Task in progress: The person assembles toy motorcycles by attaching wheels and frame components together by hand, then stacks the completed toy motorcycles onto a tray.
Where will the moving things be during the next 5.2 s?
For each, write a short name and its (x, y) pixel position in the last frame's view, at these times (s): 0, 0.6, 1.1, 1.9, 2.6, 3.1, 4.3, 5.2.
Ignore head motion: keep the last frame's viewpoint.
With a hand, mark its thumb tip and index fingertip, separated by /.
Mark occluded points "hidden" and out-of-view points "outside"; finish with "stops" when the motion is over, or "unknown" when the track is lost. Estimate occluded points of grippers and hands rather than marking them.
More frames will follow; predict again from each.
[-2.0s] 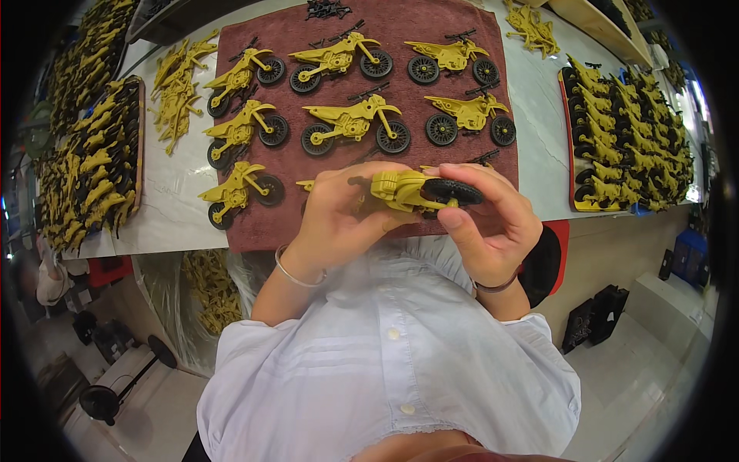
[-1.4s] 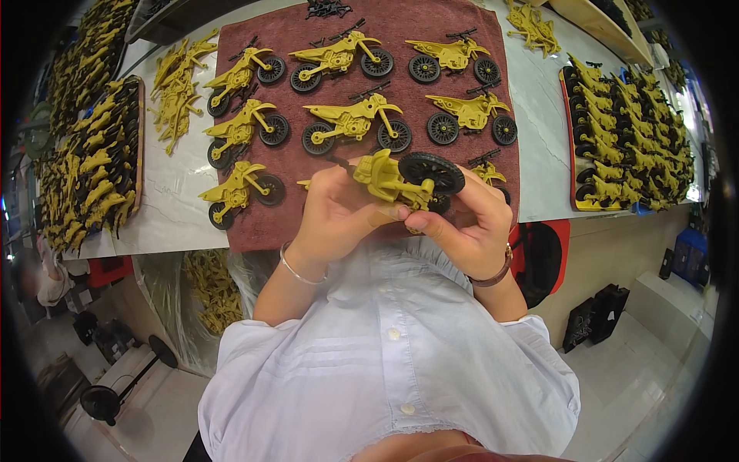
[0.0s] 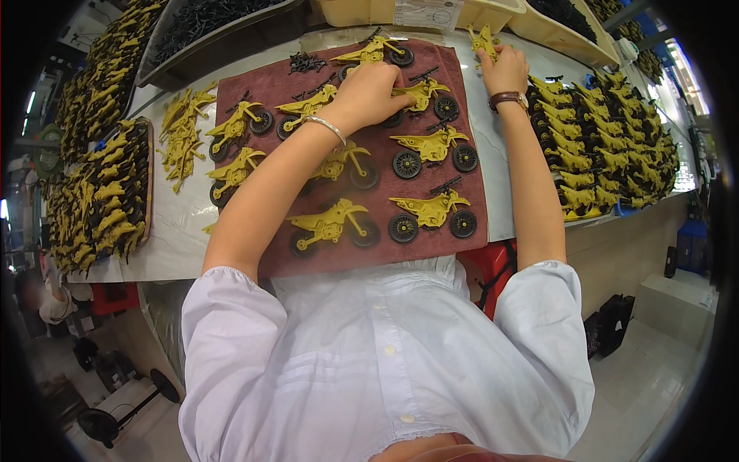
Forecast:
yellow toy motorcycle: (420, 94) (412, 82) (377, 199) (374, 210) (381, 211) (384, 208) (390, 191) (371, 206)
yellow plastic frame half: (486, 46) (495, 76) (377, 192) (377, 206) (383, 209) (387, 207) (393, 190) (374, 206)
left hand: (409, 104)/(397, 92) (392, 60)/(407, 71) (340, 154)/(375, 175) (334, 175)/(375, 184) (358, 207)/(369, 188) (367, 212)/(375, 188) (369, 213)/(369, 205) (353, 204)/(346, 167)
right hand: (479, 53)/(497, 53) (502, 102)/(508, 84) (417, 201)/(404, 180) (408, 215)/(397, 194) (414, 215)/(409, 196) (414, 217)/(414, 197) (393, 212)/(409, 189) (381, 226)/(394, 195)

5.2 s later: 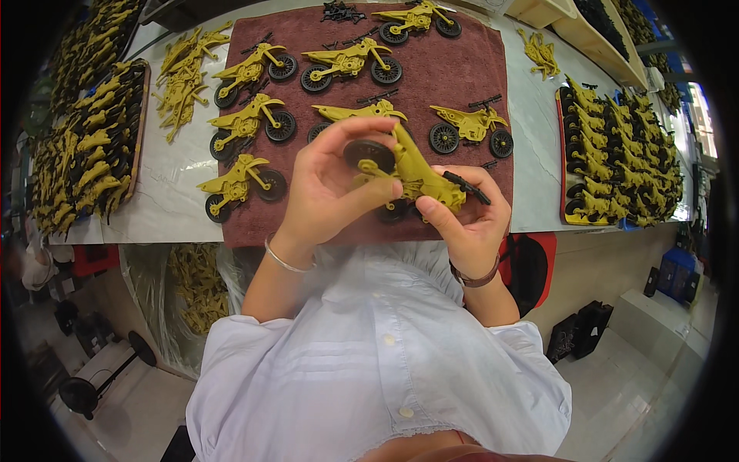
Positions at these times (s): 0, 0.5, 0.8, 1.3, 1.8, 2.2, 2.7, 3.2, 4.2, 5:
yellow toy motorcycle: (418, 179) (414, 190) (403, 191) (395, 205) (370, 183) (348, 177) (424, 48) (447, 57) stops
yellow toy motorcycle: (471, 124) (471, 124) (471, 124) (471, 124) (471, 124) (471, 124) (471, 124) (471, 124) (469, 123) (434, 164)
yellow plastic frame half: (418, 179) (411, 194) (401, 198) (395, 212) (370, 189) (348, 184) (421, 52) (447, 57) stops
yellow plastic frame half: hidden hidden hidden hidden hidden hidden (531, 73) (528, 113) (515, 128) (434, 160)
left hand: (399, 174)/(394, 129) (395, 208)/(394, 172) (392, 221)/(391, 188) (396, 235)/(399, 185) (361, 198)/(371, 141) (353, 206)/(353, 149) (435, 82)/(430, 47) (450, 113)/(451, 86) (457, 87)/(468, 92) (381, 107)/(416, 122)
right hand: (420, 202)/(439, 170) (440, 197)/(450, 161) (408, 210)/(429, 164) (421, 227)/(430, 180) (514, 86)/(504, 68) (518, 51)/(531, 39) (539, 81)/(547, 66) (539, 132)/(543, 116) (543, 164)/(550, 143) (476, 198)/(467, 169)

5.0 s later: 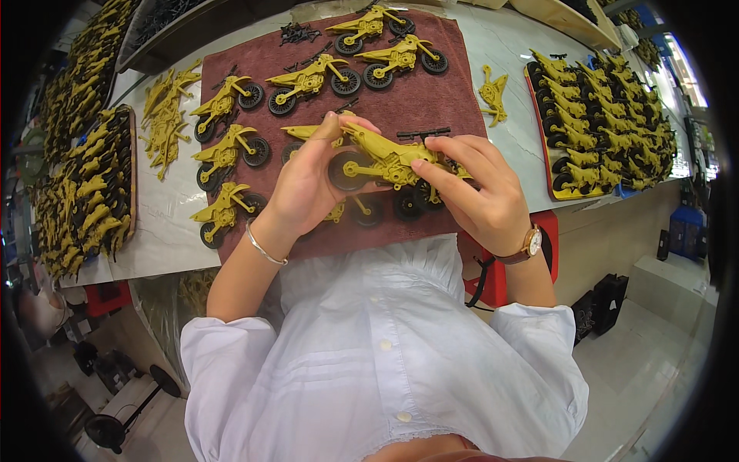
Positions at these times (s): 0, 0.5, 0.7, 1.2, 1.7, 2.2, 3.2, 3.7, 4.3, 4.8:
yellow toy motorcycle: (398, 164) (403, 171) (409, 186) (411, 159) (412, 159) (411, 164) (419, 172) (423, 184) (427, 188) (404, 167)
yellow plastic frame half: (395, 159) (399, 169) (407, 185) (409, 159) (410, 158) (411, 162) (419, 172) (422, 191) (427, 193) (400, 166)
left hand: (336, 119)/(373, 126) (384, 169)/(380, 146) (394, 183)/(391, 156) (392, 200)/(391, 177) (391, 189)/(390, 183) (395, 196)/(391, 178) (406, 199)/(400, 165) (407, 210)/(395, 183) (406, 210)/(398, 188) (366, 183)/(363, 141)
right hand: (445, 189)/(428, 163) (446, 200)/(434, 172) (429, 195)/(433, 152) (417, 177)/(425, 147) (418, 174)/(427, 155) (415, 179)/(429, 164) (413, 194)/(415, 174) (419, 201)/(424, 160) (415, 205)/(426, 174) (419, 199)/(422, 156)

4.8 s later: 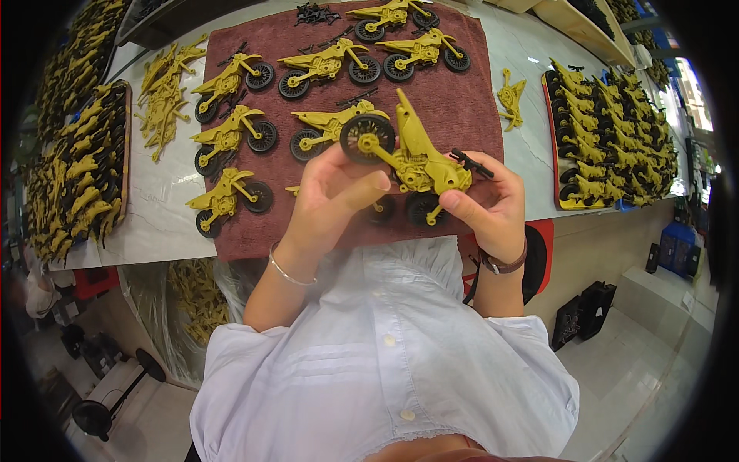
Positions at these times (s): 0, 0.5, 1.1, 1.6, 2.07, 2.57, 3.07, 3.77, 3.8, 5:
yellow toy motorcycle: (423, 165) (419, 159) (424, 160) (426, 159) (428, 162) (416, 172) (413, 187) (418, 205) (418, 205) (390, 163)
yellow plastic frame half: (423, 165) (419, 159) (424, 160) (426, 159) (428, 162) (416, 172) (410, 191) (418, 212) (418, 212) (389, 167)
left hand: (387, 180)/(385, 135) (398, 187)/(394, 150) (395, 173)/(396, 149) (389, 164)/(397, 157) (400, 185)/(396, 154) (381, 178)/(374, 128) (379, 196)/(375, 156) (402, 225)/(410, 188) (402, 224)/(410, 189) (375, 171)/(396, 128)
right hand: (438, 201)/(444, 156) (443, 187)/(450, 153) (447, 183)/(453, 153) (444, 190)/(454, 155) (441, 189)/(459, 152) (445, 194)/(450, 156) (427, 207)/(445, 162) (427, 231)/(436, 183) (427, 229)/(436, 184) (494, 127)/(507, 97)

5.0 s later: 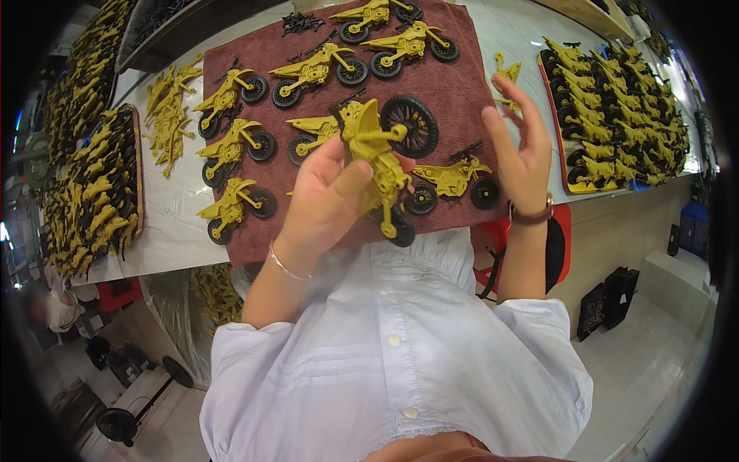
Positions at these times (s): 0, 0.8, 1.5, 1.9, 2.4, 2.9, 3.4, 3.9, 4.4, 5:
yellow toy motorcycle: (379, 159) (431, 98) (423, 101) stops
yellow toy motorcycle: (450, 180) (450, 180) (467, 184) (464, 185) (464, 184) (465, 183) (470, 186) (437, 149) (442, 142) (446, 159)
yellow plastic frame half: (379, 164) (431, 98) (423, 101) stops
yellow plastic frame half: (506, 76) (521, 148) (525, 149) (495, 171) (463, 182) (465, 182) (470, 186) (437, 149) (443, 142) (446, 159)
left hand: (360, 169)/(380, 125) (435, 123)/(427, 99) (427, 183)/(427, 171) (439, 156)/(453, 163) (418, 136)/(455, 157) (466, 187)/(453, 156) (461, 193)/(447, 145) (417, 168)/(416, 142) (412, 177)/(412, 144) (409, 183)/(403, 150)
right hand: (486, 114)/(498, 82) (537, 178)/(536, 153) (534, 168)/(543, 158) (517, 187)/(526, 170) (490, 194)/(492, 178) unknown

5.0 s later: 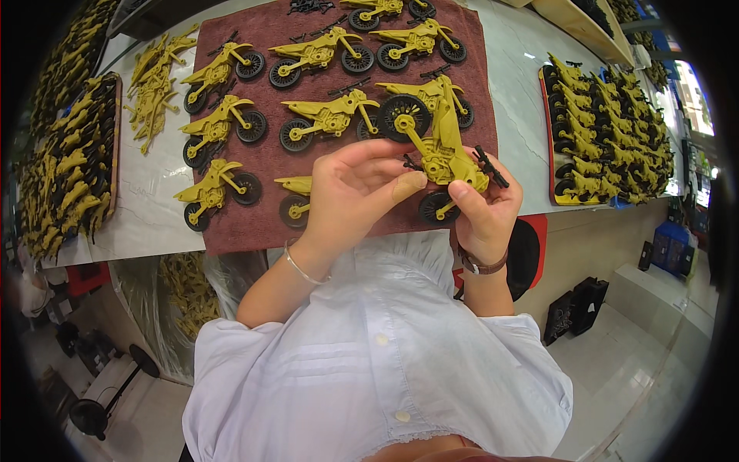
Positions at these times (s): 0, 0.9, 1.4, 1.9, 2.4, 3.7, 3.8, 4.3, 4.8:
yellow toy motorcycle: (448, 159) (449, 167) (449, 172) (446, 170) (446, 170) (424, 193) (432, 184) (419, 186) (425, 191)
yellow plastic frame half: (448, 159) (449, 167) (449, 172) (446, 170) (446, 170) (424, 196) (429, 189) (417, 193) (425, 198)
left hand: (408, 180)/(404, 145) (411, 184)/(402, 147) (419, 195)/(411, 159) (411, 184)/(406, 152) (412, 188)/(407, 152) (406, 201)/(404, 160) (402, 199)/(400, 155) (421, 214)/(423, 167) (411, 215)/(415, 170)
right hand: (447, 186)/(461, 148) (443, 194)/(458, 160) (436, 193)/(436, 170) (430, 185)/(434, 167) (430, 182)/(437, 166) (419, 213)/(435, 173) (442, 202)/(458, 163) (437, 209)/(456, 158) (469, 202)/(461, 168)

